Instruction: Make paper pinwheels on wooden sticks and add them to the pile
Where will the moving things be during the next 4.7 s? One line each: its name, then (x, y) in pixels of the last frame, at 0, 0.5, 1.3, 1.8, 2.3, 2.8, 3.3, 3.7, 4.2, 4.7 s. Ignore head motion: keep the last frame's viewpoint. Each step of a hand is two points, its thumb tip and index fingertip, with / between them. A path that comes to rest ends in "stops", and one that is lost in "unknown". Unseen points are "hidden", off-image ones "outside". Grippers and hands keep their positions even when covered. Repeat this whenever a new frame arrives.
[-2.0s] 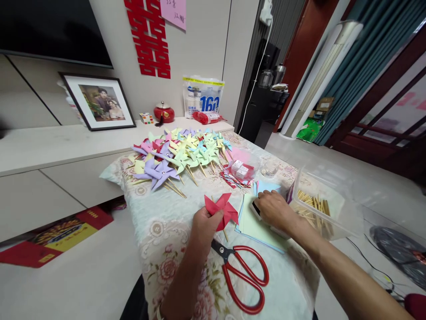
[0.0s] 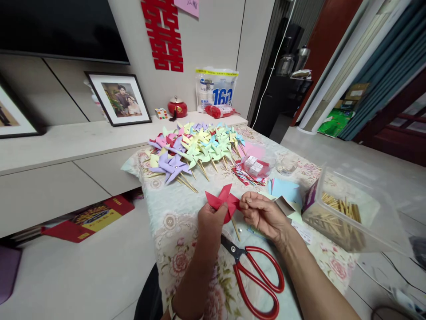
red paper pinwheel: (223, 202) (224, 201) (225, 201) (225, 201) (228, 202) (231, 201) (232, 203) (232, 202) (234, 202) (236, 202)
left hand: (228, 203)/(226, 206) (226, 202)/(225, 207) (227, 202)/(226, 208) (230, 204)/(227, 208) (232, 205)/(230, 210) (237, 207)/(234, 211) (238, 209)/(234, 214) (238, 208)/(235, 213) stops
right hand: (247, 202)/(248, 203) (259, 220)/(261, 227) (260, 235)/(258, 242) (239, 205)/(241, 202) (242, 207)/(243, 209) (243, 207)/(242, 211) (242, 207)/(241, 211) (242, 206)/(242, 211) (242, 207)/(242, 212) (242, 207)/(247, 184)

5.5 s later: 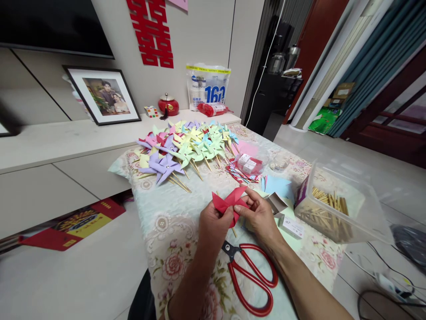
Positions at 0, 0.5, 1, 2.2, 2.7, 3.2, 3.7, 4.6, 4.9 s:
red paper pinwheel: (230, 202) (232, 202) (232, 202) (254, 198) (255, 197) (253, 206) (254, 211) (263, 211) (262, 211)
wooden stick: (234, 232) (234, 232) (234, 232) (234, 232) (237, 206) (241, 184) (245, 189) (254, 198) (251, 199)
left hand: (232, 208)/(228, 210) (233, 210)/(229, 211) (237, 208)/(233, 205) (213, 201)/(213, 201) (215, 198)/(215, 199) (242, 189)/(239, 187) (250, 197)/(248, 194) (251, 202)/(255, 203) (251, 200)/(255, 203)
right hand: (233, 207)/(237, 188) (233, 208)/(235, 195) (234, 205)/(233, 190) (257, 197)/(254, 195) (260, 196)/(255, 194) (258, 205)/(250, 197) (259, 206)/(254, 207) (264, 203)/(260, 204) (266, 204)/(260, 205)

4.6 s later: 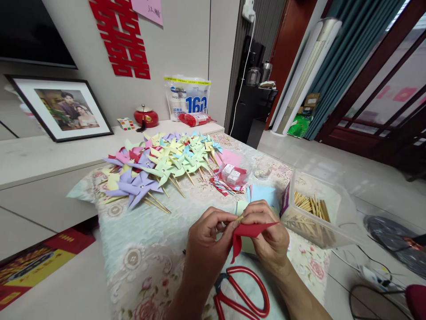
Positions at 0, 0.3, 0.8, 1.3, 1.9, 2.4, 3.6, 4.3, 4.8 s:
red paper pinwheel: (246, 232) (246, 232) (245, 234) (246, 235) (250, 234) (253, 231) (234, 221) (228, 220) (229, 221)
wooden stick: (234, 221) (231, 223) (237, 221) (240, 221) (243, 223) hidden hidden (219, 252) (218, 255)
left hand: (234, 222)/(238, 223) (233, 220)/(238, 224) (234, 222)/(239, 225) (235, 226)/(242, 226) (234, 230)/(245, 226) (235, 228)/(245, 227) (229, 224)/(232, 221) (232, 235)/(228, 229) (232, 238)/(228, 232)
right hand: (248, 221)/(243, 225) (249, 222)/(242, 226) (250, 224)/(243, 227) (252, 224)/(244, 229) (252, 226)/(248, 228) (252, 223)/(248, 220) (246, 215)/(245, 202) (242, 210)/(233, 204) (241, 211)/(234, 208)

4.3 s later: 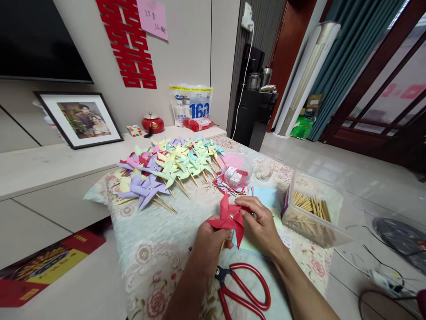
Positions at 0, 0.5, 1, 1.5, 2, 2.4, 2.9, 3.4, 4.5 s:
red paper pinwheel: (230, 218) (231, 219) (232, 220) (223, 212) (222, 210) (206, 202) (208, 193) (203, 199) (200, 199)
wooden stick: (222, 247) (221, 249) (221, 251) (217, 252) (221, 256) (214, 242) (216, 230) (213, 237) (217, 220)
small metal pin: (232, 216) (232, 218) (234, 219) (223, 210) (223, 208) (207, 201) (209, 193) (204, 198) (200, 198)
left hand: (234, 231)/(230, 226) (234, 235)/(230, 229) (235, 236)/(230, 230) (230, 225)/(224, 222) (231, 222)/(225, 216) (216, 213)/(209, 211) (212, 210)/(195, 199) (205, 210)/(202, 211) (189, 208)/(191, 206)
right hand: (243, 209)/(235, 203) (243, 210)/(235, 207) (243, 212)/(235, 213) (248, 206)/(242, 197) (234, 215)/(231, 208) (231, 220)/(229, 222) (210, 249)/(217, 250) (206, 254)/(216, 255) (224, 232)/(223, 241)

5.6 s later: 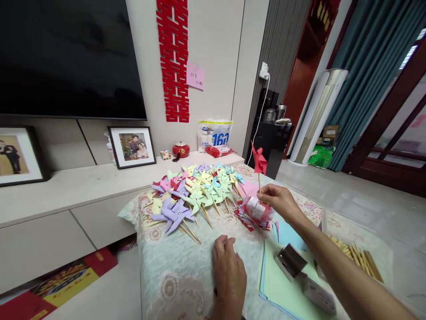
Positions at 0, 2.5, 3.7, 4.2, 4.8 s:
red paper pinwheel: (259, 161) (237, 177) (243, 179) stops
wooden stick: (259, 181) (243, 184) (247, 190) stops
right hand: (258, 195)/(260, 198) (243, 181)/(244, 179) (283, 224)/(282, 221) (286, 225)/(285, 221) (287, 224)/(286, 219)

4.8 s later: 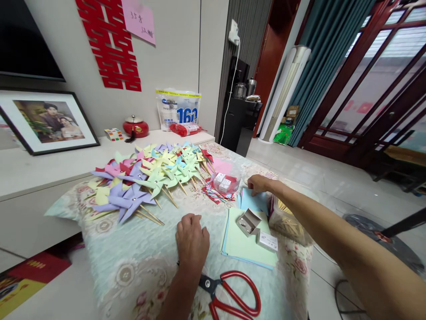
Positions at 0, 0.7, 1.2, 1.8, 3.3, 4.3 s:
light blue paper square: (254, 200) (255, 201) (255, 200) (256, 198) (255, 192) (211, 220)
right hand: (249, 193)/(249, 190) (250, 194)/(250, 191) (251, 194)/(251, 190) (252, 189)/(254, 187) (258, 183)/(258, 184) (223, 220)/(221, 222)

